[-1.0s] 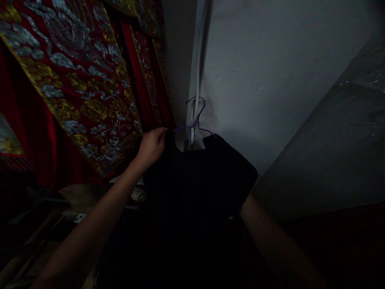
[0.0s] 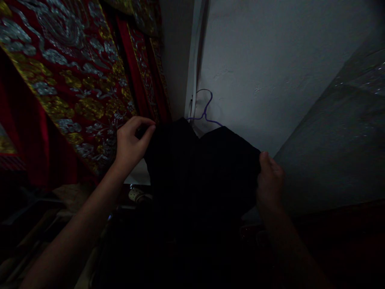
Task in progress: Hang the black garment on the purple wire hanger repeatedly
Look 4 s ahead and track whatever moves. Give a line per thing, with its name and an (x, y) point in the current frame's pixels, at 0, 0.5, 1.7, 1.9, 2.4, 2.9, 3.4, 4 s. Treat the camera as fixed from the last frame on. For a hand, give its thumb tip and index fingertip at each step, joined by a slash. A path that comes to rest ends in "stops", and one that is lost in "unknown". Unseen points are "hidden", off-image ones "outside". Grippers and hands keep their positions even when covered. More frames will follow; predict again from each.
black garment: (197, 189) (194, 190) (174, 245) (171, 229) (176, 186) (178, 182) (182, 195) (183, 193)
purple wire hanger: (204, 121) (202, 120) (139, 183) (149, 165) (174, 115) (180, 115) (190, 128) (189, 130)
left hand: (153, 127)/(156, 125) (144, 131)/(147, 128) (144, 186)/(139, 199) (143, 167)/(143, 160) (167, 183)/(173, 164) (181, 184)/(179, 186) (188, 214)/(190, 226) (197, 212)/(181, 188)
right hand: (262, 151)/(252, 158) (258, 153)/(248, 159) (207, 198)/(203, 195) (216, 177)/(213, 176) (229, 125)/(227, 130) (236, 128)/(232, 131) (250, 151)/(248, 150) (192, 213)/(192, 215)

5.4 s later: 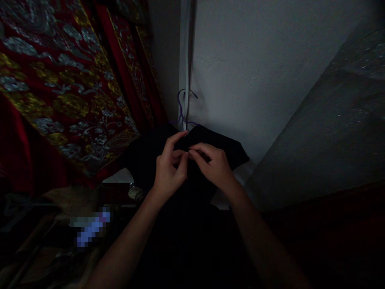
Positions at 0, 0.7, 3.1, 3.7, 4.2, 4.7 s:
black garment: (183, 189) (184, 185) (169, 244) (176, 250) (188, 238) (176, 223)
left hand: (190, 154)/(185, 133) (191, 182)/(181, 154) (157, 218)/(159, 206) (170, 204)/(176, 199) (171, 224)/(171, 225) (138, 207)/(144, 213)
right hand: (191, 151)/(187, 150) (236, 125)/(234, 135) (178, 205)/(169, 213) (180, 215)/(177, 208) (205, 180)/(192, 178) (205, 166)/(200, 167)

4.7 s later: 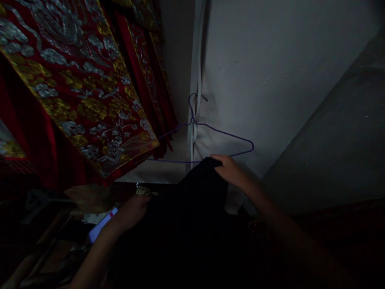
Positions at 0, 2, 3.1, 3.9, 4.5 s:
black garment: (186, 225) (192, 195) (182, 202) (182, 192) (182, 194)
purple wire hanger: (193, 128) (190, 127) (209, 137) (201, 127) (201, 127)
left hand: (148, 207)/(155, 214) (158, 135)/(160, 132) unknown
right hand: (216, 168)/(210, 169) (273, 139)/(237, 145) (216, 173)/(233, 149) (203, 199)/(199, 207) (201, 211)/(199, 217)

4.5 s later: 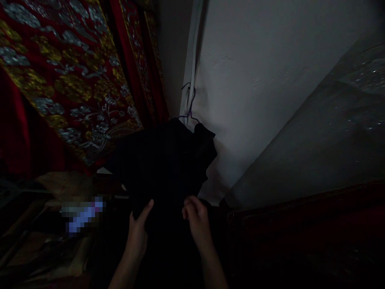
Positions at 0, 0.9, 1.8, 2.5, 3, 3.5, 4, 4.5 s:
black garment: (168, 185) (182, 183) (180, 183) (184, 186) (181, 187) (177, 191) (180, 216) (178, 242)
left hand: (152, 201)/(149, 198) (180, 212)/(183, 212) (185, 211)/(186, 215) (193, 141)/(194, 142) (181, 131)/(182, 134) (122, 162)/(123, 166) (163, 183)/(164, 183) (167, 200)/(181, 197)
right hand: (185, 201)/(183, 206) (181, 208)/(183, 214) (193, 165)/(190, 173) (197, 141)/(193, 150) (186, 149)/(186, 158) (183, 191)/(182, 201) (185, 203)/(187, 195) (183, 207)/(184, 213)

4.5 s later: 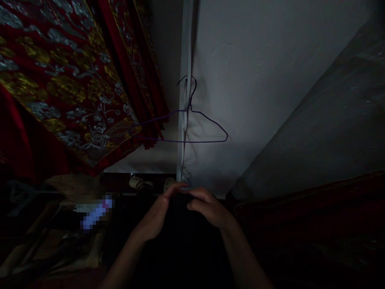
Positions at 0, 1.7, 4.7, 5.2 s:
black garment: (183, 237) (181, 216) hidden (206, 201)
purple wire hanger: (189, 115) (189, 115) hidden (191, 153)
left hand: (170, 197)/(185, 192) (161, 132)/(167, 121) (206, 205)/(203, 188) (176, 214)/(186, 198)
right hand: (187, 203)/(188, 208) (204, 154)/(200, 159) unknown

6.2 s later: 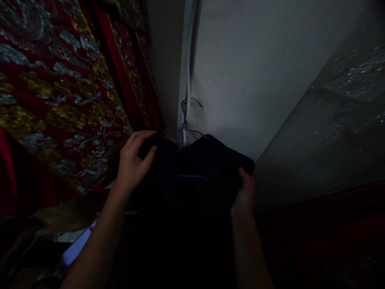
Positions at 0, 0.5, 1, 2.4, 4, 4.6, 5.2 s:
black garment: (183, 209) (189, 201) (190, 206) (181, 202) (171, 216) (182, 271) (186, 239)
left hand: (154, 148)/(156, 136) (184, 185)/(172, 174) (178, 211)/(177, 205) (185, 226)/(187, 230) unknown
right hand: (239, 168)/(239, 167) (246, 160)/(240, 157) (231, 188)/(243, 184) (191, 175)/(190, 184) (178, 221)/(181, 237) (181, 248)/(175, 238) (202, 197)/(195, 178)

